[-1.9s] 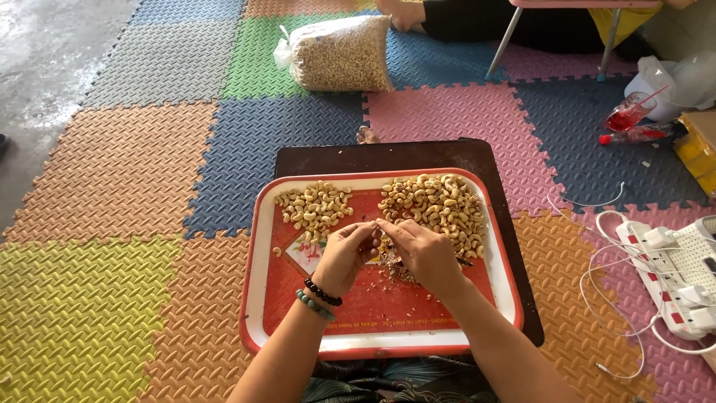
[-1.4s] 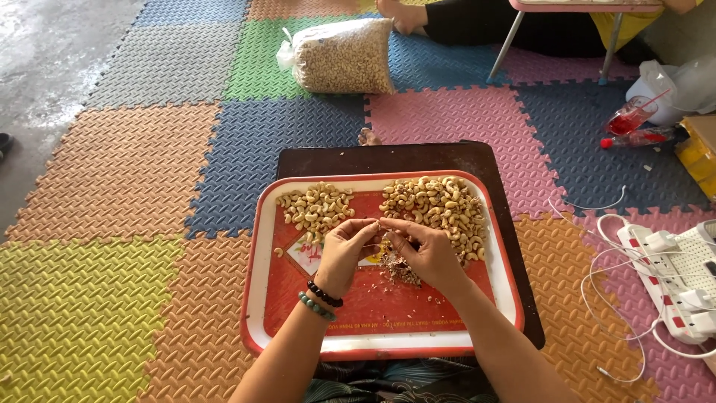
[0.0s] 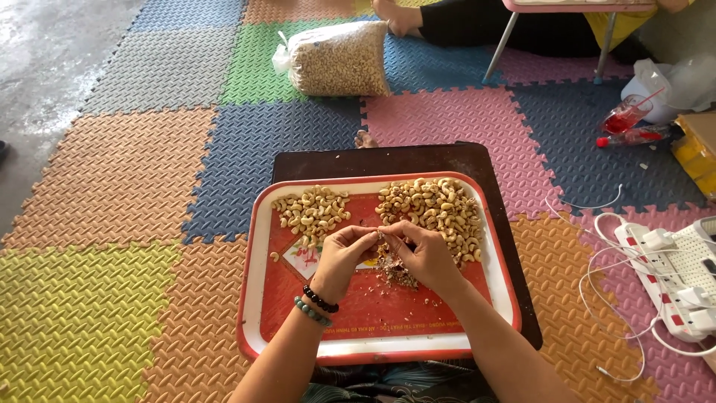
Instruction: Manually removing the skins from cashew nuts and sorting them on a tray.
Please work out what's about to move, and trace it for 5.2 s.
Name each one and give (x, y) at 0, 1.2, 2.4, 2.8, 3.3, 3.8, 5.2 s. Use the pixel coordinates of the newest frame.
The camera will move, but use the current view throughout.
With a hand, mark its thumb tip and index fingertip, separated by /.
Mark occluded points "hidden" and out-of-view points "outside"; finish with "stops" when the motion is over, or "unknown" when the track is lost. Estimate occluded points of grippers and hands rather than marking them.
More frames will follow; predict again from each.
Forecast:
left hand: (376, 235)/(376, 232) (376, 236)/(377, 228) (372, 229)/(374, 225) (378, 230)/(379, 227) (375, 230)/(375, 218) (377, 232)/(376, 222) (352, 219)/(356, 215)
right hand: (384, 237)/(379, 233) (387, 239)/(378, 229) (383, 238)/(376, 226) (388, 230)/(383, 226) (386, 233)/(381, 221) (386, 236)/(380, 225) (405, 220)/(405, 186)

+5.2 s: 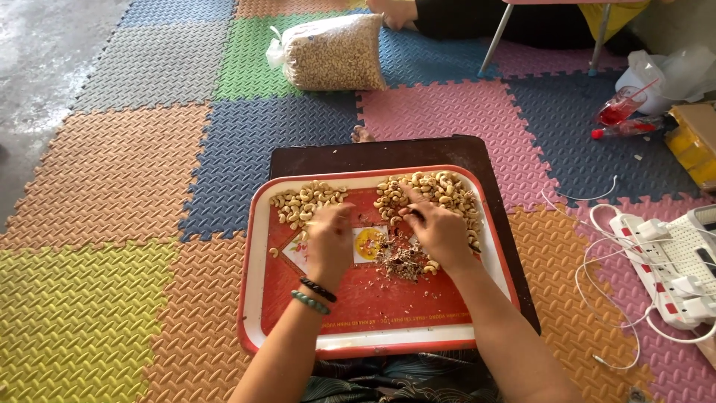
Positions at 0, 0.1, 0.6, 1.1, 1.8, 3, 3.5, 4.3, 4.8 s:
left hand: (351, 214)/(355, 209) (371, 232)/(379, 220) (379, 230)/(380, 217) (377, 229)/(372, 208) (378, 227)/(377, 213) (378, 229)/(378, 215) (379, 227)/(378, 211) stops
right hand: (404, 214)/(403, 180) (401, 218)/(393, 188) (386, 227)/(389, 191) (381, 229)/(375, 215) (387, 227)/(379, 217) stops

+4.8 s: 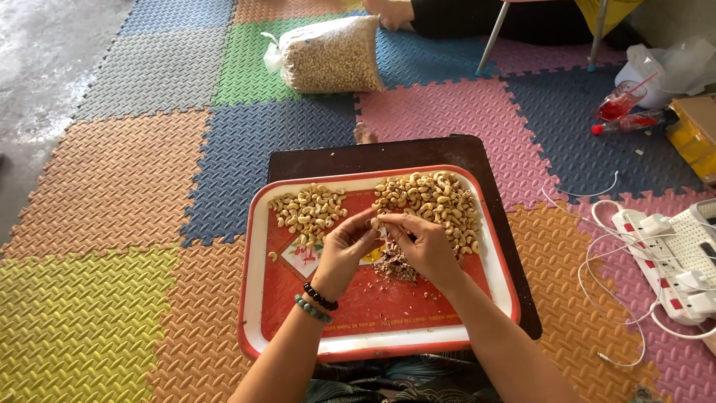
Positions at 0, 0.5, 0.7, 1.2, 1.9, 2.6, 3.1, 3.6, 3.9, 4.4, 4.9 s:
left hand: (375, 232)/(373, 210) (375, 229)/(368, 222) (375, 229)/(366, 224) (373, 232)/(367, 228) (377, 232)/(369, 228) (374, 231)/(368, 228) (374, 231)/(368, 228) (364, 224)/(367, 214) (367, 226)/(369, 215) stops

